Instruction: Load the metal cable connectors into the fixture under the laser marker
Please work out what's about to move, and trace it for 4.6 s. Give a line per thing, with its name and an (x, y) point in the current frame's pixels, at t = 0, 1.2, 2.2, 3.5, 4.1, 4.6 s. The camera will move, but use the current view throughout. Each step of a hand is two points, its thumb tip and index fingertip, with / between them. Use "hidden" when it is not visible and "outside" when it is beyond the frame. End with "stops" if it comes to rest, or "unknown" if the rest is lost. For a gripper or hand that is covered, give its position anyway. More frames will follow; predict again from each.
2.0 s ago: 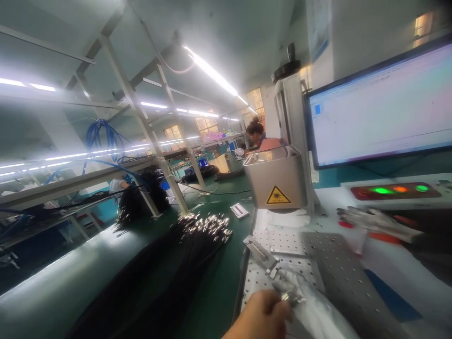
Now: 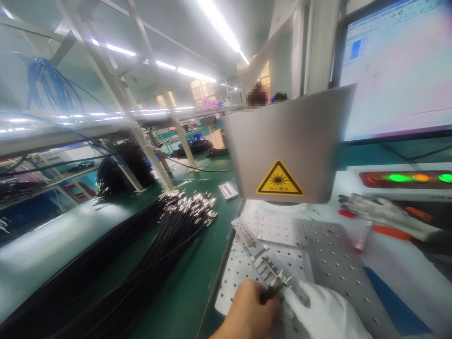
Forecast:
bunch of black cables with metal connectors: (273, 289) (264, 278) (271, 283) (268, 278) (257, 268) (269, 266)
left hand: (279, 303)/(273, 306) (265, 295)/(255, 295) (269, 298)/(260, 300) (269, 289)/(267, 299) (259, 279)/(251, 280) (270, 284)/(263, 282)
right hand: (299, 290)/(297, 290) (293, 284)/(293, 293) (309, 300)/(286, 291) (293, 279)/(288, 276) (291, 276)/(283, 273) (290, 280)/(284, 277)

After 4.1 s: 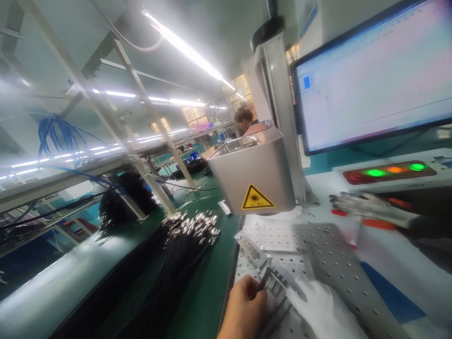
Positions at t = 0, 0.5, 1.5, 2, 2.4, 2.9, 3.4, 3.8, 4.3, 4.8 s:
bunch of black cables with metal connectors: (266, 281) (276, 277) (278, 281) (276, 282) (275, 282) (273, 283) (273, 278) (275, 279) (275, 280) (277, 277)
left hand: (268, 290)/(261, 294) (279, 295)/(271, 293) (276, 297)/(268, 304) (274, 295)/(275, 303) unknown
right hand: (299, 284)/(292, 282) (299, 288)/(293, 285) (300, 292)/(289, 287) (293, 285)/(289, 285) (293, 283)/(289, 279) (293, 279)/(289, 279) (292, 281)/(290, 283) (296, 286)/(287, 286) (290, 278)/(289, 280) (289, 279)/(287, 282)

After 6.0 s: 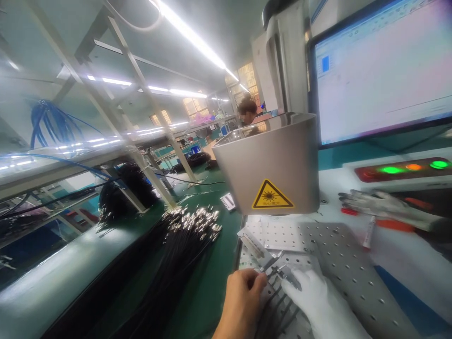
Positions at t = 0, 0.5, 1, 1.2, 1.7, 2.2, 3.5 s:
bunch of black cables with metal connectors: (273, 275) (276, 280) (278, 284) (279, 284) (275, 285) (270, 282) (273, 279)
left hand: (262, 278)/(261, 294) (261, 286)/(262, 299) (264, 288)/(263, 300) (266, 288)/(263, 301) (265, 285)/(264, 292) (253, 281)/(259, 292) (259, 282)/(260, 288)
right hand: (292, 278)/(286, 272) (292, 278)/(287, 273) (293, 281)/(285, 278) (285, 274)/(288, 281) (285, 272)/(285, 274) (285, 271)/(282, 273) (281, 268)/(282, 272)

